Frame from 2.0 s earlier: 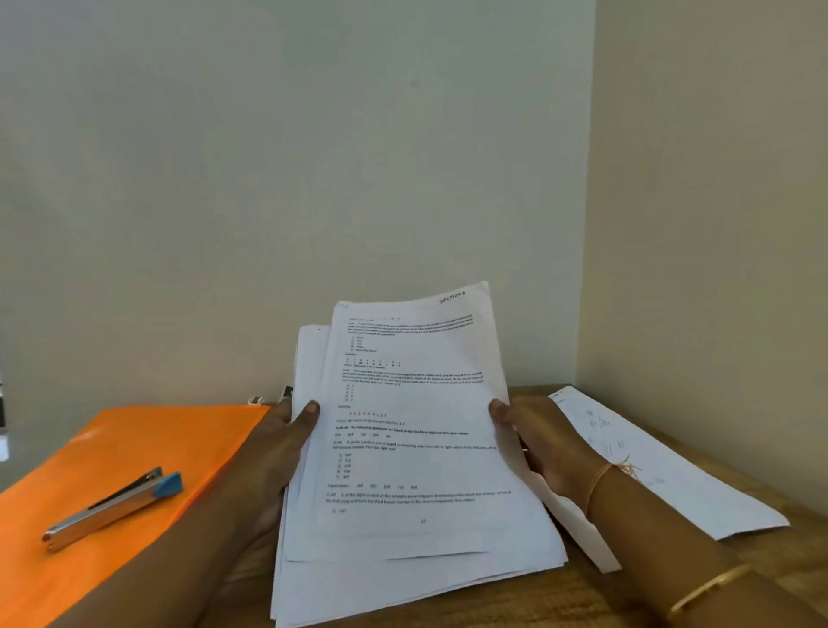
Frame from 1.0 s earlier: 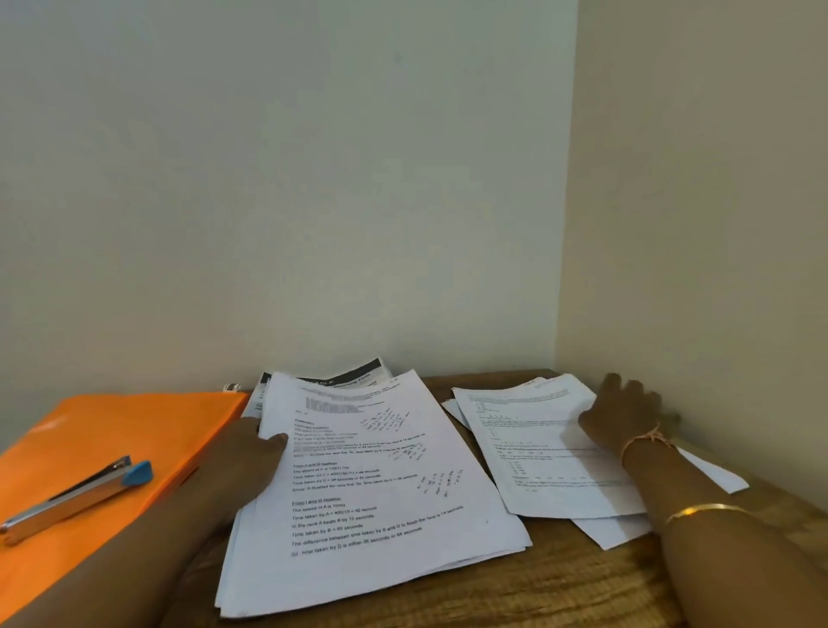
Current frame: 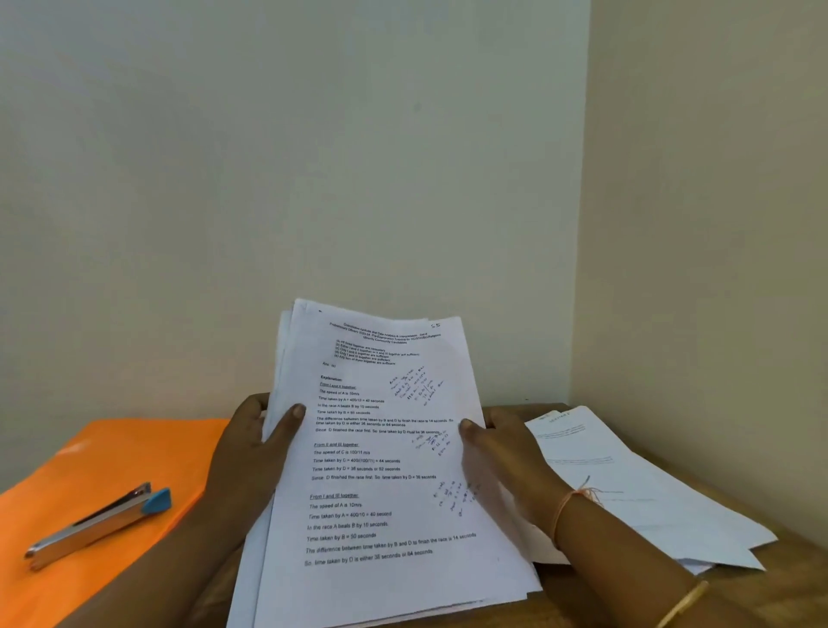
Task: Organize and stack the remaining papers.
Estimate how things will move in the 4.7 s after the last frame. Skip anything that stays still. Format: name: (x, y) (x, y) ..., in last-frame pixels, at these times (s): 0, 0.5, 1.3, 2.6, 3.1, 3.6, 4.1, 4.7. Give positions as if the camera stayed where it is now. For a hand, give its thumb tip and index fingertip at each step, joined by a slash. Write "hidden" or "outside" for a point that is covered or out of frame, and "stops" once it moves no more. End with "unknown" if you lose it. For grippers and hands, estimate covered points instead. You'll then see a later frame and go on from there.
stack of white printed papers: (378, 466) (338, 470) (358, 472) (299, 491) (367, 486) (368, 478) (373, 474) (289, 500)
printed sheet with handwritten calculations: (386, 462) (476, 451) (563, 485) (615, 483) hidden hidden hidden hidden
printed sheet with handwritten lines: hidden (343, 464) (368, 474) (418, 475) (567, 475) (601, 492) stops
printed multiple-choice sheet: hidden hidden hidden (296, 492) (374, 484) (374, 476) (377, 472) (405, 459)
left hand: (300, 401)/(293, 394) (293, 404)/(288, 400) (291, 409)/(285, 409) (291, 406)/(297, 418) (292, 415)/(291, 422) (290, 410)/(292, 417) (289, 403)/(299, 414) (282, 406)/(288, 416)
right hand: (463, 419)/(461, 427) (549, 416)/(538, 423) (602, 438)/(622, 427) (499, 422)/(500, 448) (621, 442)/(631, 434) (490, 407)/(483, 419) (456, 432)/(450, 439) (487, 416)/(478, 435)

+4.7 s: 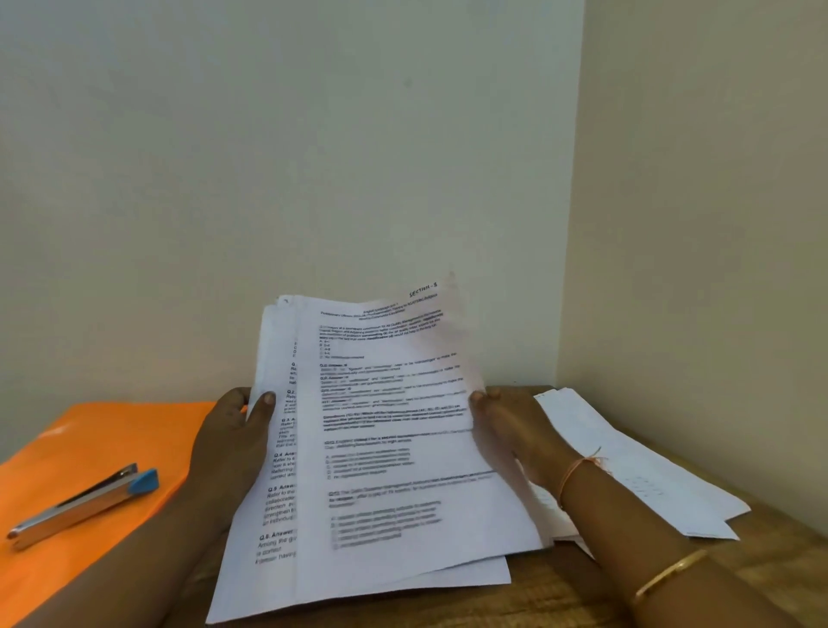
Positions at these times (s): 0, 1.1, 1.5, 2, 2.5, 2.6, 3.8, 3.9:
stack of white printed papers: (278, 479) (355, 460) (362, 456) (363, 458) (346, 449) (346, 447) (363, 436) (365, 436)
printed multiple-choice sheet: (395, 438) (549, 468) (580, 460) (580, 460) hidden hidden hidden hidden
printed sheet with answer paragraphs: (274, 486) (359, 456) (366, 453) (374, 452) (513, 417) (549, 431) (587, 461) (587, 461)
right hand: (476, 396)/(467, 414) (532, 394)/(540, 386) (439, 404)/(442, 414) (452, 405)/(453, 423) (586, 397)/(577, 394) (606, 405)/(603, 403) (442, 418)/(441, 418) (448, 420)/(445, 422)

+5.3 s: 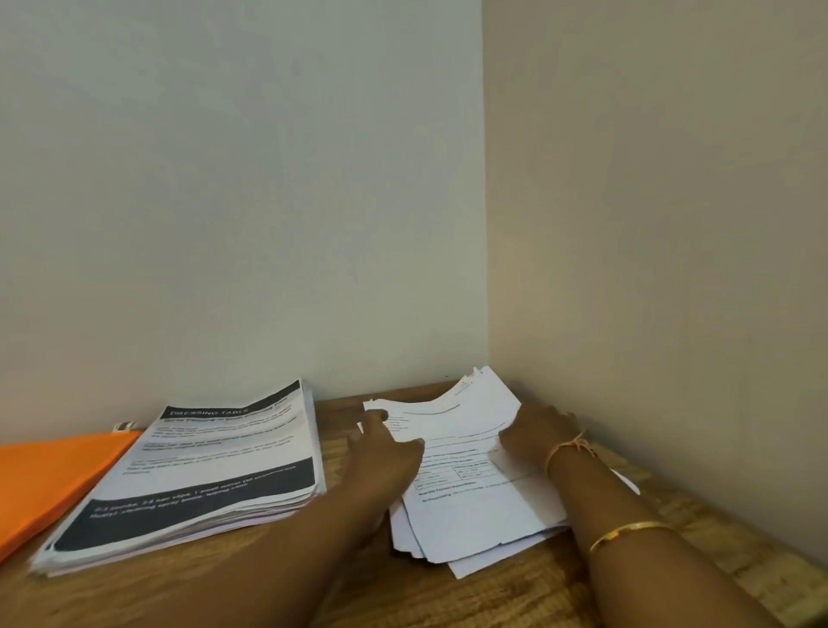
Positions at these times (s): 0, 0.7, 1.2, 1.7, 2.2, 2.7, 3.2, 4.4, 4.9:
stack of white printed papers: (459, 464) (430, 428) (277, 346) (260, 395) (256, 387) (271, 423) (265, 549) (260, 604) (245, 603)
left hand: (422, 437)/(388, 409) (374, 414)/(333, 381) (163, 368)/(131, 299) (135, 389)/(119, 329) (144, 378)/(135, 348) (177, 430)/(176, 400) (200, 468)/(210, 408) (272, 504)/(278, 495) (270, 501)/(218, 388)
right hand: (503, 430)/(509, 416) (503, 396)/(491, 385) (386, 342)/(377, 329) (371, 348)/(354, 347) (369, 349)/(350, 332) (374, 391)/(365, 392) (347, 480)/(337, 479) (306, 454)/(292, 433) (284, 433)/(262, 415)

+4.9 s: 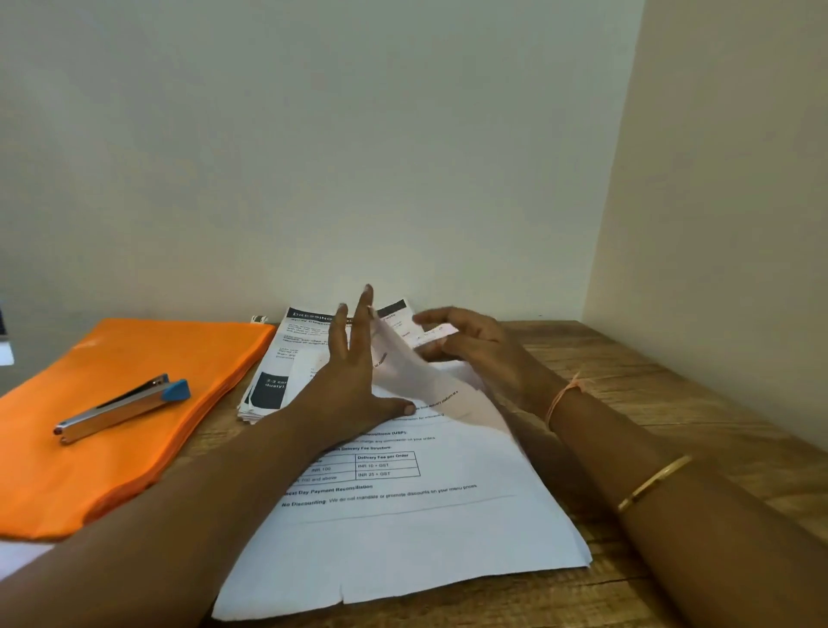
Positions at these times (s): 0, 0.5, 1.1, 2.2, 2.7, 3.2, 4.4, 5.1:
left hand: (413, 397)/(372, 291) (436, 401)/(405, 384) (399, 393)/(400, 383) (412, 371)/(389, 376) (393, 381)/(381, 348) (389, 384)/(372, 312) (391, 383)/(385, 344) (408, 383)/(393, 371)
right hand: (434, 340)/(414, 321) (446, 373)/(449, 359) (464, 343)/(439, 303) (436, 377)/(443, 350) (445, 364)/(429, 304) (415, 354)/(404, 309) (450, 350)/(436, 293) (453, 363)/(446, 333)

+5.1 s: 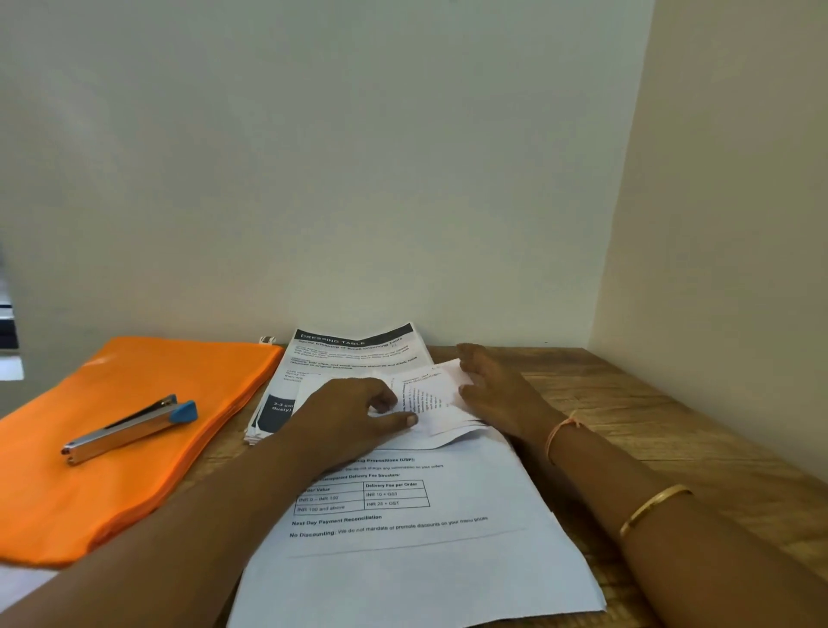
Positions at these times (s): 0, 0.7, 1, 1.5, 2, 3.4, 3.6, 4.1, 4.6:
stack of white printed papers: (414, 499) (413, 494) (413, 495) (414, 497) (411, 496) (413, 493) (415, 492) (412, 487) (436, 416)
left hand: (415, 411)/(401, 398) (388, 412)/(392, 372) (388, 413)/(389, 363) (380, 411)/(400, 385) (397, 417)/(400, 393) (396, 411)/(403, 393) (427, 442)/(405, 383) (425, 390)/(378, 312) (397, 361)/(338, 330)
right hand: (460, 391)/(454, 360) (468, 381)/(445, 330) (475, 374)/(451, 323) (447, 383)/(429, 359) (452, 403)/(436, 367) (487, 375)/(457, 342) (462, 374)/(451, 341) (445, 423)/(426, 384) (499, 360)/(487, 342)

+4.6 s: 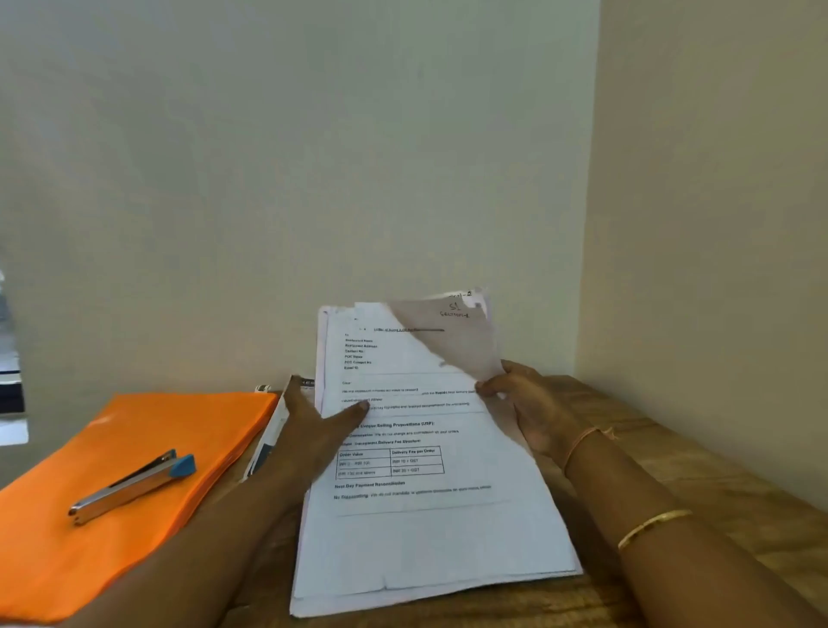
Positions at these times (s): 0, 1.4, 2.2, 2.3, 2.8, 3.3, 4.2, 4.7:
stack of white printed papers: (420, 453) (372, 371) (454, 366) (452, 367) (467, 344) (575, 354) stops
left hand: (380, 404)/(326, 377) (311, 381)/(301, 370) (366, 429)/(353, 389) (359, 431)/(349, 398) (371, 403)/(359, 373) (508, 430)/(491, 398) (494, 398)/(487, 394) (490, 392)/(485, 394)
right hand: (477, 396)/(464, 379) (447, 404)/(441, 383) (527, 372)/(523, 365) (528, 377)/(524, 368) (555, 362)/(552, 355) (664, 372)/(654, 368) (642, 382)/(627, 378) (644, 383)/(632, 378)

